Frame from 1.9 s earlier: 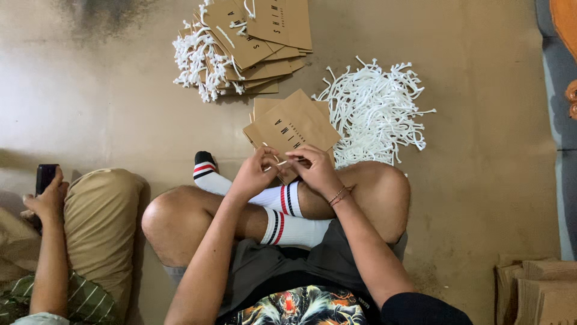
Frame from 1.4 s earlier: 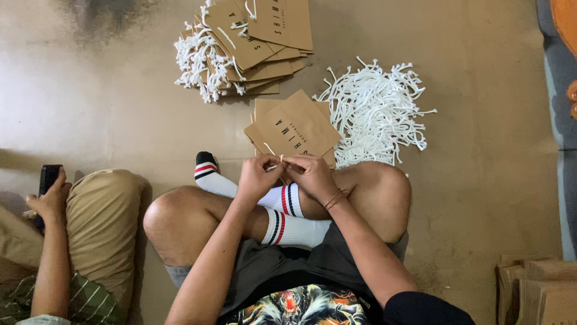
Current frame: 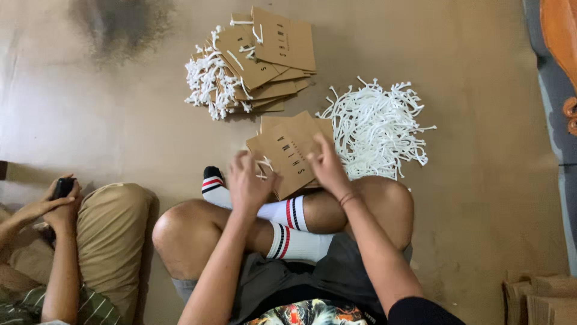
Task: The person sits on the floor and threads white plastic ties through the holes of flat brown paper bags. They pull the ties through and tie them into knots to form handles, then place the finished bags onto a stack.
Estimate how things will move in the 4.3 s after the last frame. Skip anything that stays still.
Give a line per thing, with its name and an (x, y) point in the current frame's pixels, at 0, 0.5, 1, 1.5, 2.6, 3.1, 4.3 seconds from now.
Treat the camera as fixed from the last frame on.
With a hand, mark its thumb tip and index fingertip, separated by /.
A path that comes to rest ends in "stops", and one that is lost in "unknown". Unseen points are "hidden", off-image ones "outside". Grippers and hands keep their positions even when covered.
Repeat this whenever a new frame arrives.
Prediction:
brown paper bag: (291, 153) (300, 157) (293, 161) (300, 155) (305, 155) (304, 155) (310, 157)
white cord tie: (264, 167) (252, 156) (253, 163) (262, 162) hidden hidden hidden
white cord tie: hidden hidden (353, 139) (297, 170) (314, 162) (311, 160) (317, 164)
left hand: (271, 171)/(258, 153) (248, 162)/(258, 155) (268, 173)/(237, 150) (299, 182)/(298, 165) (283, 170)/(274, 157) (274, 166)/(267, 157) (276, 168)/(275, 168)
right hand: (307, 153)/(312, 137) (340, 137)/(338, 136) (346, 140)/(347, 137) (299, 171)/(295, 164) (283, 172)/(285, 169) (282, 154)/(283, 154) (285, 171)/(277, 165)

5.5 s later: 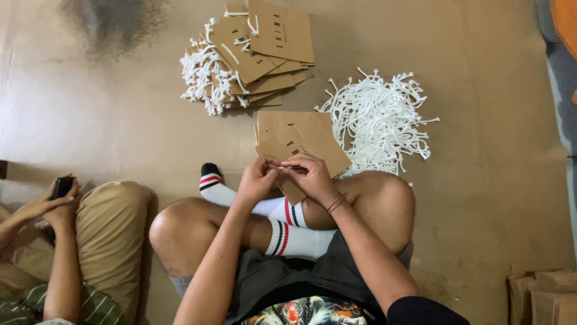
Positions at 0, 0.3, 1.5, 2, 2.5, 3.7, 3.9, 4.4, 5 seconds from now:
brown paper bag: (308, 152) (307, 155) (302, 151) (298, 152) (296, 151) (304, 148) stops
white cord tie: (287, 166) (283, 163) (285, 163) (284, 165) (274, 167) (287, 153) stops
left hand: (275, 173)/(279, 164) (277, 161)/(277, 156) (286, 170)/(285, 166) (287, 168)/(286, 165) (275, 179)/(269, 168) (289, 174)/(289, 169) (285, 176)/(285, 170) (279, 179)/(270, 168) (276, 176)/(276, 169)
right hand: (282, 171)/(280, 164) (287, 168)/(282, 164) (289, 164)/(289, 164) (291, 163)/(291, 164) (276, 169)/(278, 167) (291, 174)/(289, 166) (289, 179)/(287, 169) (284, 176)/(282, 175) (284, 170)/(287, 169)

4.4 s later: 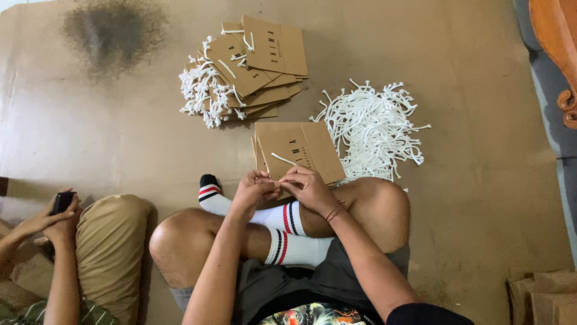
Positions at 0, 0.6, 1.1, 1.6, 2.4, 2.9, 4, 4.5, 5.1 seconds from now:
white cord tie: (287, 162) (286, 161) (283, 163) (281, 166) (282, 171) (280, 174) (279, 173) (277, 171) (283, 177)
left hand: (276, 187)/(268, 176) (273, 184)/(274, 178) (278, 182)/(278, 179) (277, 180)/(274, 183) (266, 179)/(269, 181) (283, 179)/(286, 175) (284, 185)/(284, 182) (279, 178)/(281, 175) (286, 182)/(286, 178)
right hand: (281, 183)/(279, 182) (281, 178)/(284, 177) (285, 182)/(282, 178) (287, 181)/(281, 176) (289, 180)/(281, 175) (283, 185)/(284, 159) (288, 183)/(283, 180) (284, 178)/(282, 173) (289, 175)/(288, 173)

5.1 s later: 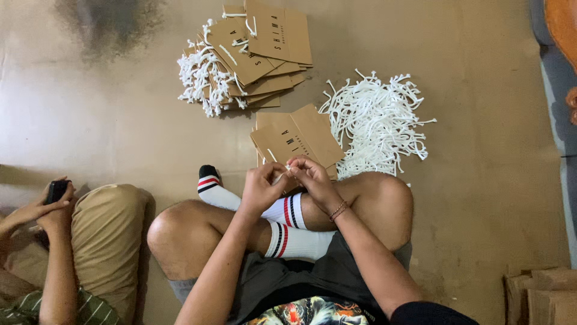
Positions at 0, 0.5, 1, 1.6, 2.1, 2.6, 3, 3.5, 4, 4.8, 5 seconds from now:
brown paper bag: (298, 144) (296, 145) (300, 152) (302, 153) (303, 153) (300, 160) (284, 110) (274, 11) stops
brown paper bag: hidden hidden hidden hidden hidden (293, 121) (293, 121) (296, 147) (296, 156) stops
white cord tie: (285, 169) (268, 161) (270, 172) (262, 159) (270, 164) (283, 193) (257, 113) (246, 7) stops
white cord tie: hidden hidden hidden hidden hidden hidden hidden hidden (365, 131) (300, 153) (304, 153)
left hand: (288, 175)/(289, 171) (273, 165)/(271, 165) (267, 162)/(264, 152) (231, 154)/(228, 158) (280, 180)/(271, 173) (266, 172)/(264, 162) (253, 146)/(245, 118) (272, 165)/(256, 150) (266, 176)/(259, 167) (300, 185)/(296, 161) (281, 170)/(286, 164)
right hand: (291, 168)/(291, 166) (272, 187)/(276, 166) (283, 178)/(285, 168) (288, 179)/(280, 175) (282, 183)/(282, 180) (291, 199)/(290, 201) (339, 144)/(338, 132) (336, 151)/(336, 142) (358, 130)/(365, 127) (293, 172)/(294, 170) (303, 159)/(304, 159)

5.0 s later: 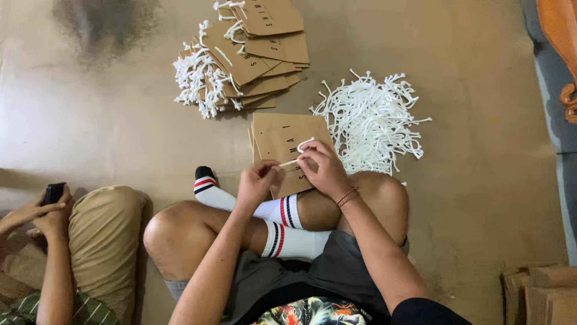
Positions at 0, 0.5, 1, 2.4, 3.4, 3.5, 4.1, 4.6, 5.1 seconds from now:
white cord tie: (299, 153) (311, 149) (309, 149) (307, 148) (276, 161) (276, 162) (280, 156) (276, 158) (277, 162)
left hand: (277, 171)/(281, 164) (280, 174)/(286, 166) (278, 171)/(267, 160) (269, 157)/(265, 156) (275, 165)/(280, 158) (273, 168)/(269, 154) (282, 162)/(281, 159) (275, 163)/(278, 163) (280, 167)/(281, 162)
right hand: (298, 159)/(299, 159) (282, 177)/(276, 161) (277, 174)/(278, 169) (275, 156)/(271, 155) (282, 168)/(271, 147) (278, 168)/(270, 159) (283, 160)/(276, 152) (280, 163)/(279, 162) (286, 163)/(284, 164)

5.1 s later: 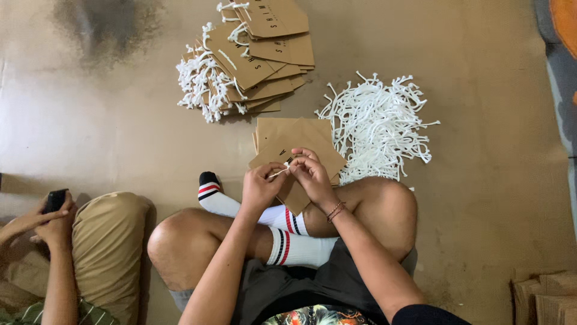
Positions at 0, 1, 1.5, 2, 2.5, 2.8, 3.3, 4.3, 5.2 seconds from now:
white cord tie: (283, 169) (316, 146) (294, 159) (296, 159) (283, 169) (284, 170) (284, 165) stops
left hand: (286, 174)/(287, 169) (266, 174)/(255, 158) (288, 174)/(295, 170) (288, 182)/(289, 176) (287, 186)/(282, 173) (282, 183)/(276, 171) (267, 179)/(267, 176) (281, 182)/(282, 180) (282, 187)/(286, 181)
right hand: (292, 169)/(290, 171) (364, 139)/(368, 127) (293, 179)/(291, 174) (293, 183)/(291, 177) (288, 190)/(284, 175) (280, 186)/(280, 179) (284, 181)/(285, 180) (287, 183)/(284, 183) (290, 181)/(282, 174)

